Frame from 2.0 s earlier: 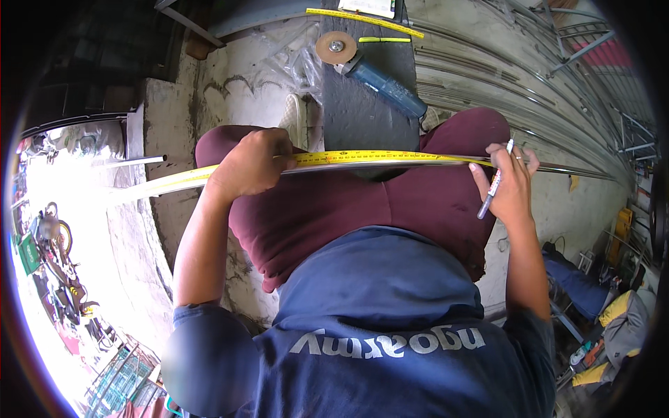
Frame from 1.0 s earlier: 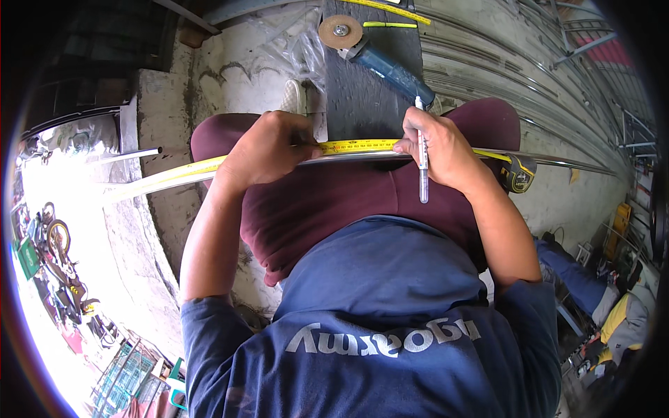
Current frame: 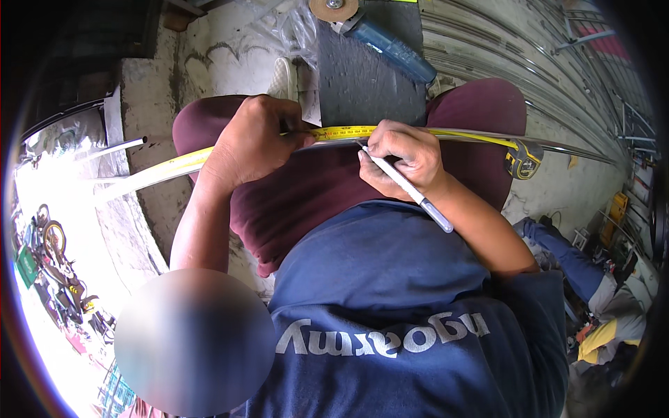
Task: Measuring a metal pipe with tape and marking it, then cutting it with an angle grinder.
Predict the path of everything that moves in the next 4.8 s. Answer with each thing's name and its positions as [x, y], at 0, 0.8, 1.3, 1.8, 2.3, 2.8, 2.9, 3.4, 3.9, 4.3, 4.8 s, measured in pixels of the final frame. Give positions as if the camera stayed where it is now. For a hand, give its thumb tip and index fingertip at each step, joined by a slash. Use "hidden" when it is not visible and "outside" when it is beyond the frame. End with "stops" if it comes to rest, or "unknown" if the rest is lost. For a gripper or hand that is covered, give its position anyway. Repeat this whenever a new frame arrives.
white marker pen: [408, 188] [402, 190] [402, 190] [402, 190] [402, 192] [412, 213] [404, 208] [400, 199] [399, 199] [408, 196] [496, 174]

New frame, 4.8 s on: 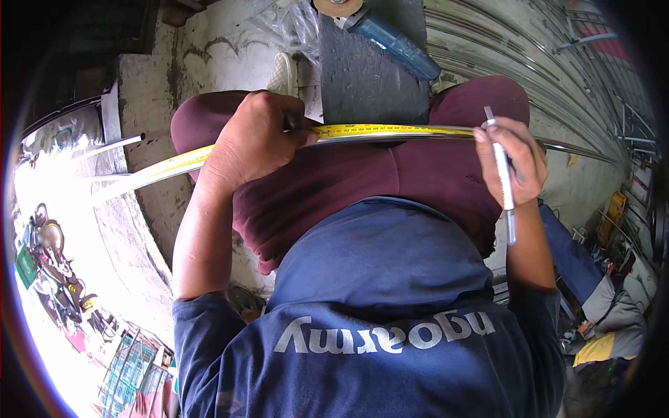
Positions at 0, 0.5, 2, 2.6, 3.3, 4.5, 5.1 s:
long shiny metal pipe: [347, 140] [355, 139] [364, 141] [364, 141] [364, 141] [354, 146] [354, 139]
yellow tape measure: [347, 131] [358, 130] [404, 112] [402, 116] [402, 113] [386, 3] outside
white marker pen: [503, 176] [529, 172] [555, 178] [545, 174] [540, 164] outside outside
left hand: [302, 135]/[297, 126] [310, 135]/[303, 125] [211, 117]/[213, 107] [220, 124]/[228, 101] [227, 123]/[226, 107] [289, 159]/[294, 130] [290, 155]/[296, 125]
right hand: [477, 129]/[493, 125] [500, 179]/[535, 148] [534, 170]/[559, 153] [522, 168]/[545, 150] [519, 157]/[541, 143] outside outside

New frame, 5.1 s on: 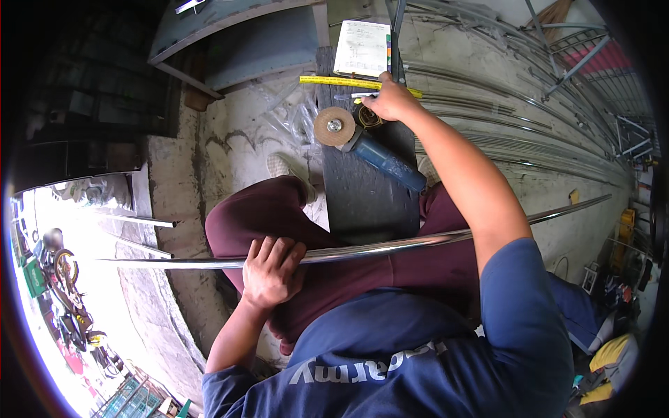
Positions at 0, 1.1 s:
long shiny metal pipe: [350, 252] [386, 156]
left hand: [299, 267]/[302, 246] [310, 179]/[295, 165]
right hand: [363, 99]/[384, 79] [487, 167]/[491, 160]

